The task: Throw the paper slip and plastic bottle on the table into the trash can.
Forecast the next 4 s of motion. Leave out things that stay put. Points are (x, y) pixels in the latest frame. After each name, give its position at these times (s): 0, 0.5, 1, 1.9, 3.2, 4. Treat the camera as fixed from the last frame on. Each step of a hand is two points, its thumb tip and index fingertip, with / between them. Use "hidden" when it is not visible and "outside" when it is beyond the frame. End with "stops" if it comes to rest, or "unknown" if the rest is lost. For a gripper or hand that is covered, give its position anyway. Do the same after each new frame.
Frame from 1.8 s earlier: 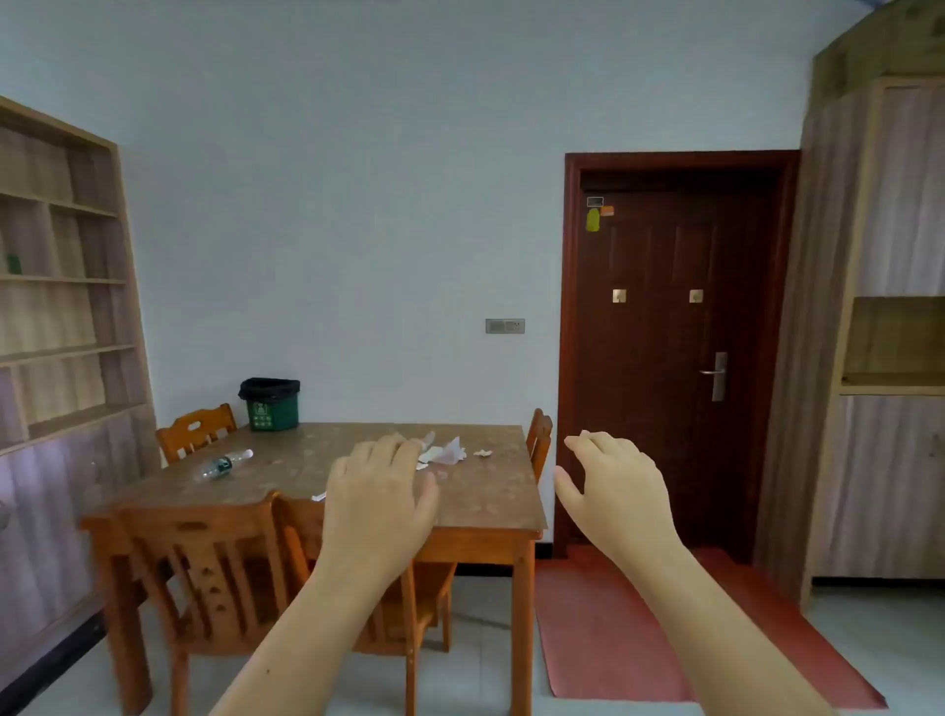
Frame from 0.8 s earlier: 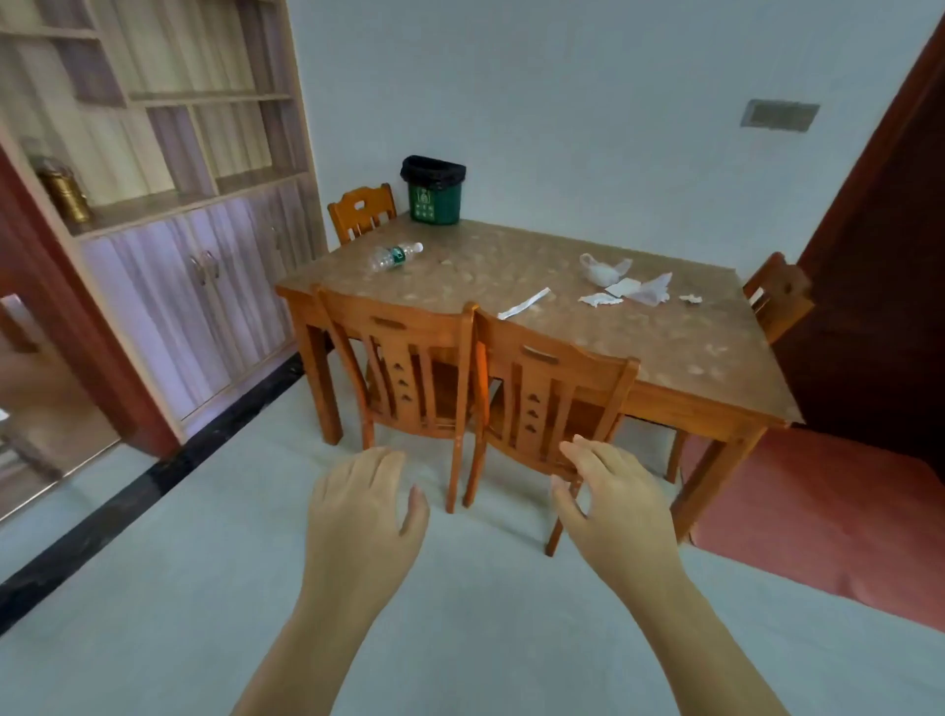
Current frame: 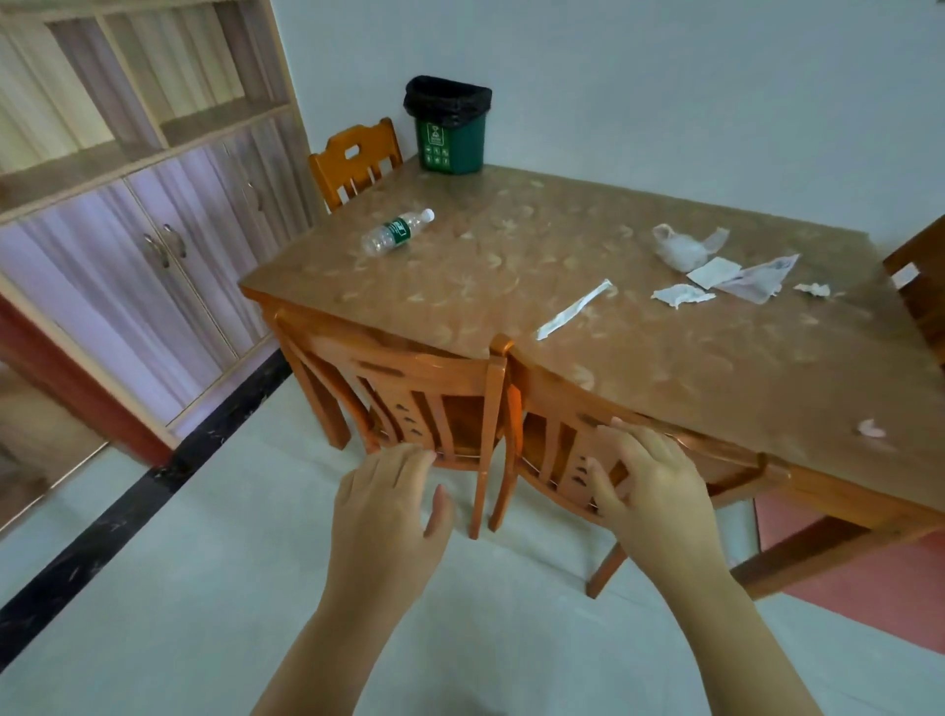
long white paper slip: (574, 309) (574, 309) (574, 309) (564, 302) (257, 208) (386, 205)
left hand: (438, 503)/(432, 473) (410, 337)/(406, 319) (440, 282)/(441, 270) (425, 281)/(425, 269) (155, 251)/(159, 247) (329, 204)/(337, 199)
right hand: (591, 465)/(600, 434) (513, 334)/(522, 320) (538, 299)/(547, 295) (540, 321)/(542, 319) (247, 218)/(237, 210) (370, 207)/(366, 199)

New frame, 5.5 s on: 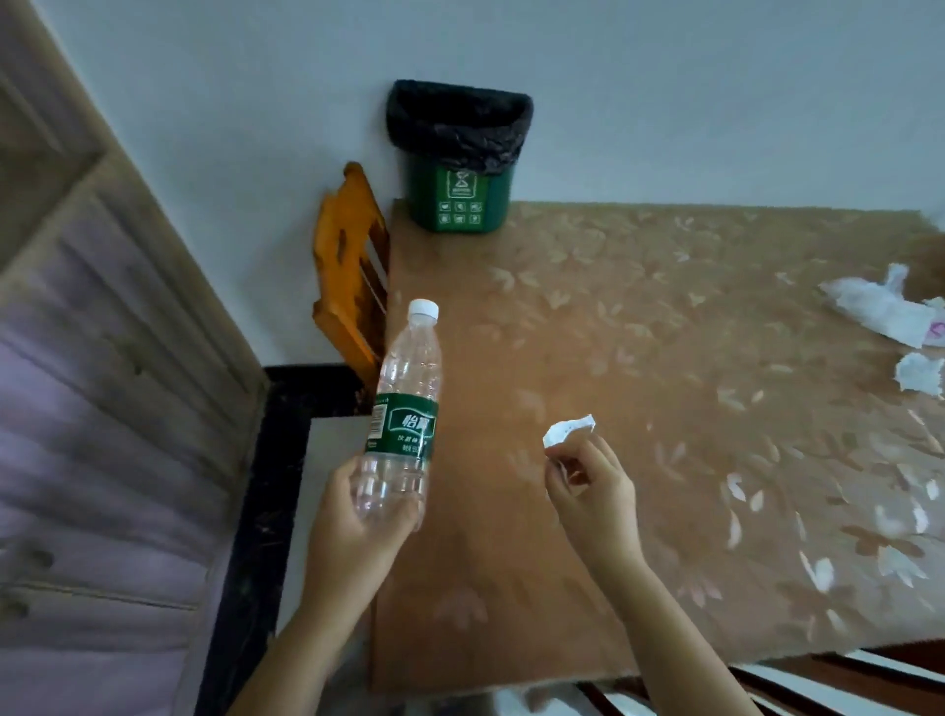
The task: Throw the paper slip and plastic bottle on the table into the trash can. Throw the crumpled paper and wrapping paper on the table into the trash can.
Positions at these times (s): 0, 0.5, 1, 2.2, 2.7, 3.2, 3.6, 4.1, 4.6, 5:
long white paper slip: (565, 431) (289, 408) (243, 346) (428, 82) (412, 100) hidden hidden hidden hidden hidden
clear plastic bottle with green label: (403, 418) (87, 448) (74, 330) (330, 53) (357, 47) (420, 89) (432, 115) hidden hidden hidden
left hand: (419, 496)/(384, 456) (97, 538)/(33, 509) (59, 405)/(16, 368) (301, 85)/(287, 43) (322, 75)/(316, 32) (387, 88)/(392, 58) (419, 93)/(428, 68) (415, 180)/(431, 169) (400, 312)/(423, 303) (255, 573)/(271, 590)
right hand: (552, 468)/(545, 465) (272, 457)/(260, 450) (219, 391)/(209, 384) (435, 95)/(428, 88) (436, 79)/(439, 75) (467, 129)/(478, 121) (457, 153)/(470, 145) (446, 220)/(465, 215) (390, 379)/(411, 386) (168, 709)/outside

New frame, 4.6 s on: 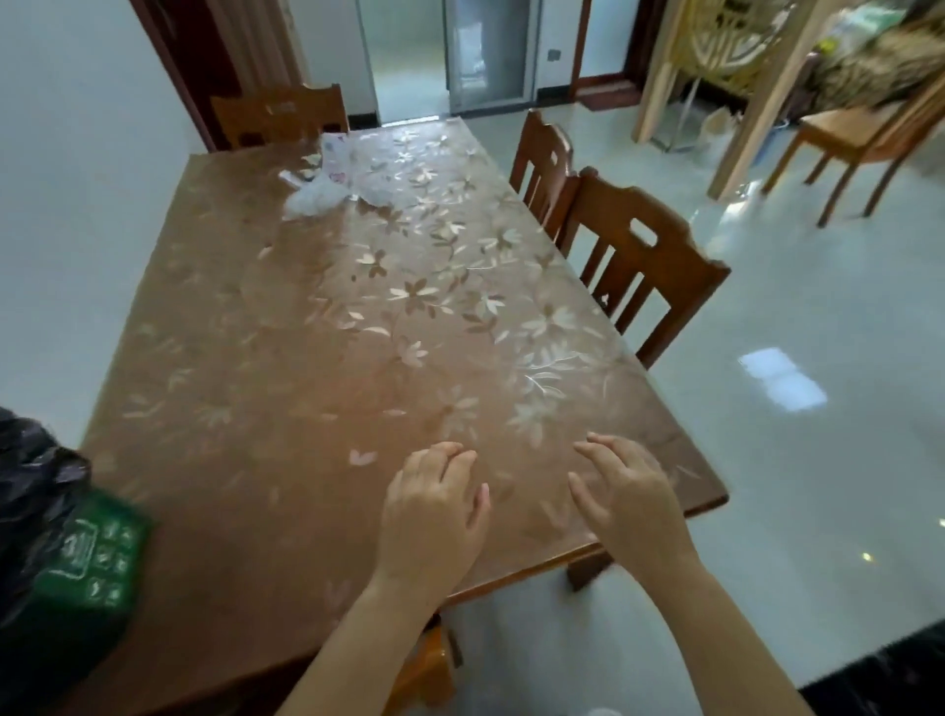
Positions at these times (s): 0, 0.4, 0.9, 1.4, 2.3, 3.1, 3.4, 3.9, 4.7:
left hand: (480, 498)/(471, 463) (820, 507)/(815, 493) outside outside (799, 136)/(778, 146) (608, 103)/(599, 99) (562, 67)/(553, 69) (489, 69)/(482, 72) (409, 89)/(402, 85)
right hand: (573, 482)/(580, 452) (904, 562)/(913, 530) outside outside (824, 145)/(819, 138) (629, 90)/(624, 86) (578, 66)/(572, 64) (496, 64)/(489, 64) (391, 79)/(381, 82)

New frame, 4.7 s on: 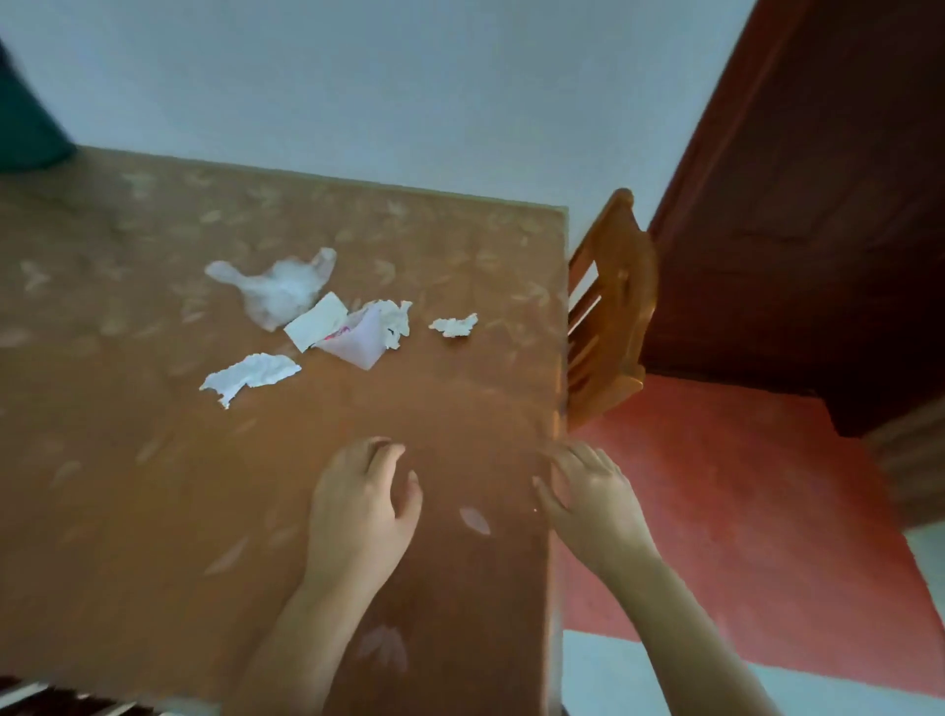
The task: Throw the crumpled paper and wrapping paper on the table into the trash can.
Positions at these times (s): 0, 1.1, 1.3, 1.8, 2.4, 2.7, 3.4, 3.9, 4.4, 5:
translucent wrapper with pink print: (354, 338) (350, 329) (347, 338) (366, 391) (363, 598) outside hidden hidden outside hidden
small crumpled paper scrap: (455, 325) (445, 329) (444, 345) (453, 393) (435, 497) (356, 590) outside outside outside outside
left hand: (404, 491)/(400, 462) (356, 337)/(357, 327) (352, 345)/(354, 339) (353, 389)/(360, 379) (337, 612)/(345, 612) outside unknown
right hand: (539, 476)/(541, 446) (450, 331)/(451, 324) (450, 348)/(453, 344) (461, 394)/(459, 390) (451, 499)/(442, 489) (370, 591)/(358, 581) outside outside outside outside

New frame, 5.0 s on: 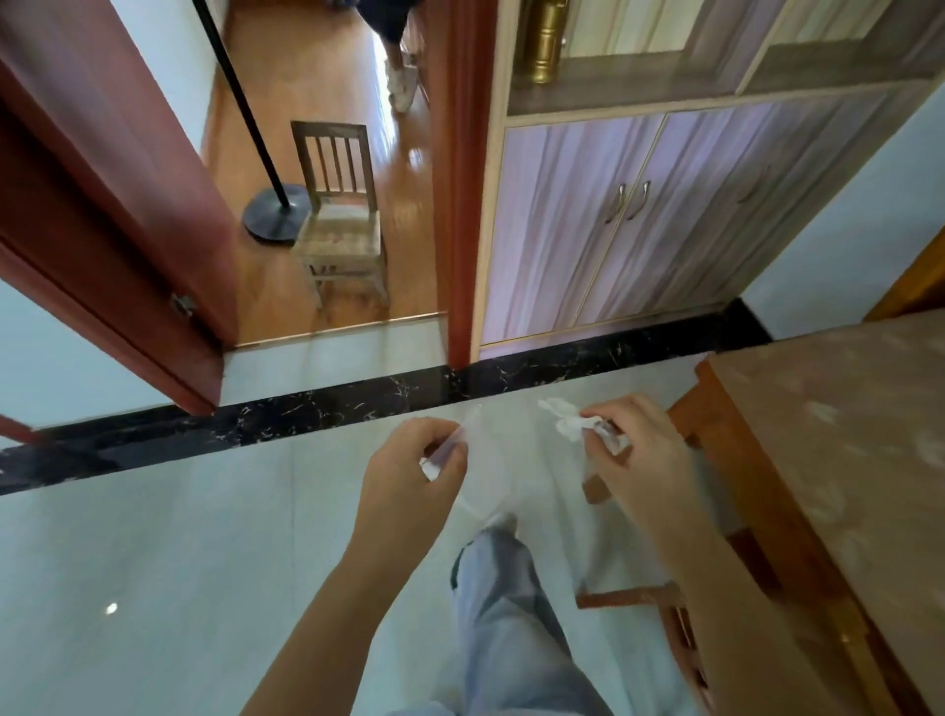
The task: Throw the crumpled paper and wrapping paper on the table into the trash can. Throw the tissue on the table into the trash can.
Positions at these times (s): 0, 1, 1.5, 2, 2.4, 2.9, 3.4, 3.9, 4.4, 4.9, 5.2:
translucent wrapper with pink print: (465, 455) (678, 137) (803, 146) outside outside outside outside outside outside outside hidden
small crumpled paper scrap: (582, 424) (754, 127) (889, 143) outside outside outside hidden hidden hidden hidden hidden
left hand: (463, 440)/(470, 440) (685, 97)/(689, 95) (824, 99)/(827, 97) outside outside outside outside outside outside outside (885, 184)/(892, 184)
right hand: (588, 425)/(587, 414) (755, 131)/(759, 125) (887, 147)/(895, 143) outside outside outside outside outside outside outside (774, 187)/(772, 189)

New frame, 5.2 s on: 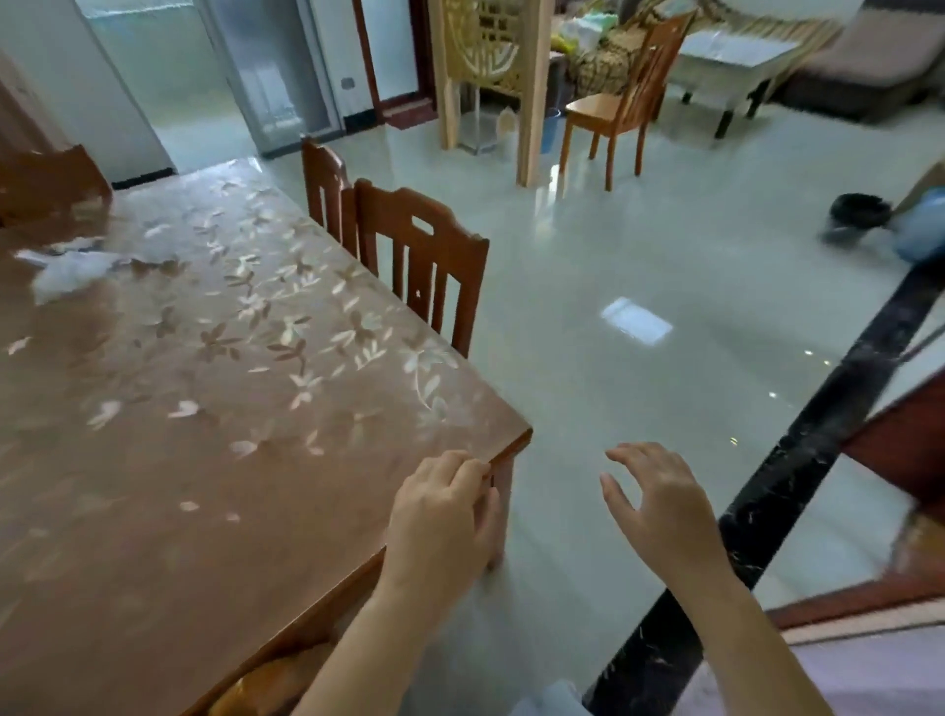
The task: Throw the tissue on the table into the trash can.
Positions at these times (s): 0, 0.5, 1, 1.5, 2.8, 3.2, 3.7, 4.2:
left hand: (487, 496)/(486, 476) (657, 350)/(660, 334) (651, 197)/(644, 201) (627, 135)/(618, 141) (365, 108)/(358, 102) (308, 101)/(301, 102) (237, 123)/(229, 122) (205, 164)/(205, 171)
right hand: (607, 484)/(611, 459) (761, 365)/(765, 353) (704, 214)/(704, 206) (659, 141)/(656, 137) (375, 98)/(372, 98) (318, 101)/(314, 101) (236, 111)/(229, 114) (164, 150)/(155, 155)

